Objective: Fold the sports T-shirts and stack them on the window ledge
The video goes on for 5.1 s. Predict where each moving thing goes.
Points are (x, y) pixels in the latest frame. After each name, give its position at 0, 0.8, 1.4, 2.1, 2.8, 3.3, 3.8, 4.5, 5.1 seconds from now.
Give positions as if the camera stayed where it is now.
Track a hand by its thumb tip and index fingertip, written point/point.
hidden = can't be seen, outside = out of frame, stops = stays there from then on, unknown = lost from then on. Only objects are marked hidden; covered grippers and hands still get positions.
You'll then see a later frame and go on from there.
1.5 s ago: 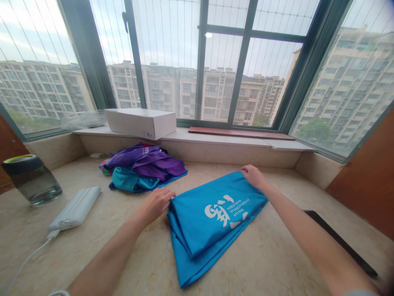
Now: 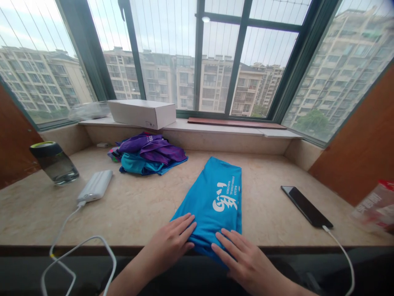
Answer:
blue T-shirt with white print: (212, 207) (214, 216) (210, 202) (209, 184) (219, 186) (221, 187) (217, 184) (210, 183) (258, 162)
left hand: (192, 244)/(200, 227) (185, 255)/(203, 235) (203, 182)/(207, 175) (204, 187)/(206, 181) (203, 177)/(212, 178) (202, 177)/(203, 163) (207, 185)/(210, 177) (194, 169)/(195, 169) (189, 168)/(190, 171)
right hand: (225, 274)/(213, 247) (252, 257)/(239, 248) (218, 184)/(213, 176) (223, 201)/(217, 195) (224, 171)/(222, 173) (236, 180)/(232, 176) (219, 196)/(212, 184) (215, 200)/(207, 187) (253, 164)/(253, 162)

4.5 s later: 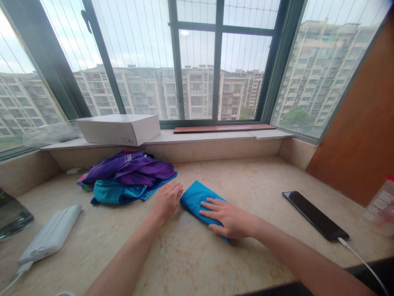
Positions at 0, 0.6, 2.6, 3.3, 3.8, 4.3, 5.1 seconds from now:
blue T-shirt with white print: (203, 206) (254, 167) (260, 167) stops
purple T-shirt with pink striped sleeve: (130, 169) (130, 169) (219, 217) (201, 244) (202, 247) (201, 241) (219, 248)
left hand: (183, 190)/(186, 188) (178, 189)/(179, 192) (172, 195)/(179, 185) (187, 199)/(194, 187) (200, 212)/(203, 208) (179, 192)/(179, 181) (202, 213)/(209, 201)
right hand: (211, 228)/(200, 212) (249, 172)/(249, 169) unknown

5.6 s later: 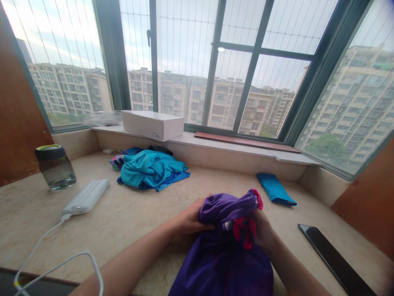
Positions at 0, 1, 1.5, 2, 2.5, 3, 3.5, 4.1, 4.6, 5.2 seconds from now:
purple T-shirt with pink striped sleeve: (225, 255) (218, 248) (214, 253) (218, 251) (217, 249) (216, 248) (219, 234) (228, 236) (230, 226) (234, 240)
left hand: (213, 228)/(215, 201) (182, 179)/(183, 180) (183, 205)/(186, 203) (190, 173)/(190, 170) (198, 209)/(197, 195) (201, 192)/(198, 181) (206, 175)/(204, 169) (182, 230)/(186, 231) outside (205, 229)/(204, 217)
right hand: (248, 202)/(238, 206) (253, 195)/(250, 194) (229, 206)/(225, 206) (278, 209)/(275, 201) (236, 186)/(235, 188) (224, 192)/(228, 186) (228, 180)/(232, 175) outside/(173, 292) (233, 243)/(222, 237) (252, 253)/(225, 260)

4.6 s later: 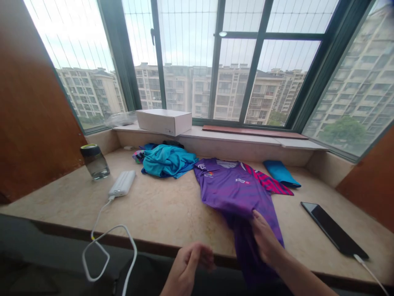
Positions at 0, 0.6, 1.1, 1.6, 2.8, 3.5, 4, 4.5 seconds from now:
purple T-shirt with pink striped sleeve: (239, 199) (243, 208) (224, 212) (225, 212) (226, 210) (225, 211) (226, 210) (223, 210)
left hand: (200, 243)/(213, 254) (219, 200)/(217, 194) (180, 207)/(177, 201) (207, 179)/(209, 175) (193, 159)/(195, 160) (202, 173)/(204, 173) (203, 166)/(203, 169) (196, 161)/(203, 170)
right hand: (242, 209)/(233, 207) (257, 215)/(236, 222) (240, 221)/(236, 206) (242, 186)/(242, 183) (273, 179)/(273, 182) (242, 187)/(243, 181) (272, 171)/(271, 170) (242, 184)/(239, 180)

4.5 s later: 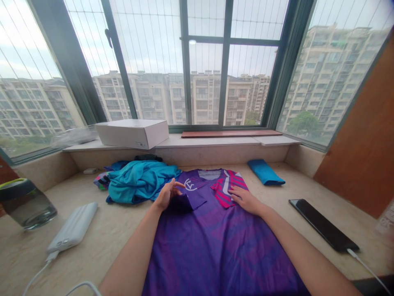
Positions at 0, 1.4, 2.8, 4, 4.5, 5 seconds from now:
purple T-shirt with pink striped sleeve: (214, 232) (208, 230) (212, 226) (212, 217) (213, 237) (214, 238)
left hand: (176, 178)/(185, 187) (184, 196)/(187, 189) (182, 180)/(183, 175) (177, 165)/(177, 166) (170, 192)/(175, 192) (174, 197)/(181, 195)
right hand: (231, 194)/(227, 190) (205, 183)/(204, 179) (232, 177)/(231, 174) (231, 164)/(232, 165) (249, 194)/(243, 192) (242, 197)/(240, 198)

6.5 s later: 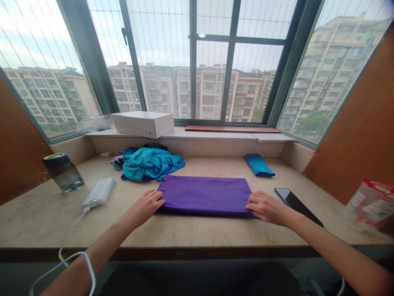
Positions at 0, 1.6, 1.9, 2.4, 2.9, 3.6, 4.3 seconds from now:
purple T-shirt with pink striped sleeve: (206, 196) (210, 217) (212, 213) (211, 211) (209, 194) (209, 197) (209, 206)
left hand: (157, 203)/(165, 205) (181, 244)/(191, 235) (199, 179)/(199, 176) (192, 189)/(194, 188) (195, 179)/(195, 171) (199, 233)/(205, 213) (186, 202)/(190, 190)
right hand: (251, 210)/(246, 209) (245, 241)/(239, 246) (229, 189)/(227, 188) (219, 208)/(217, 207) (225, 184)/(223, 178) (231, 214)/(224, 214) (219, 184)/(217, 178)

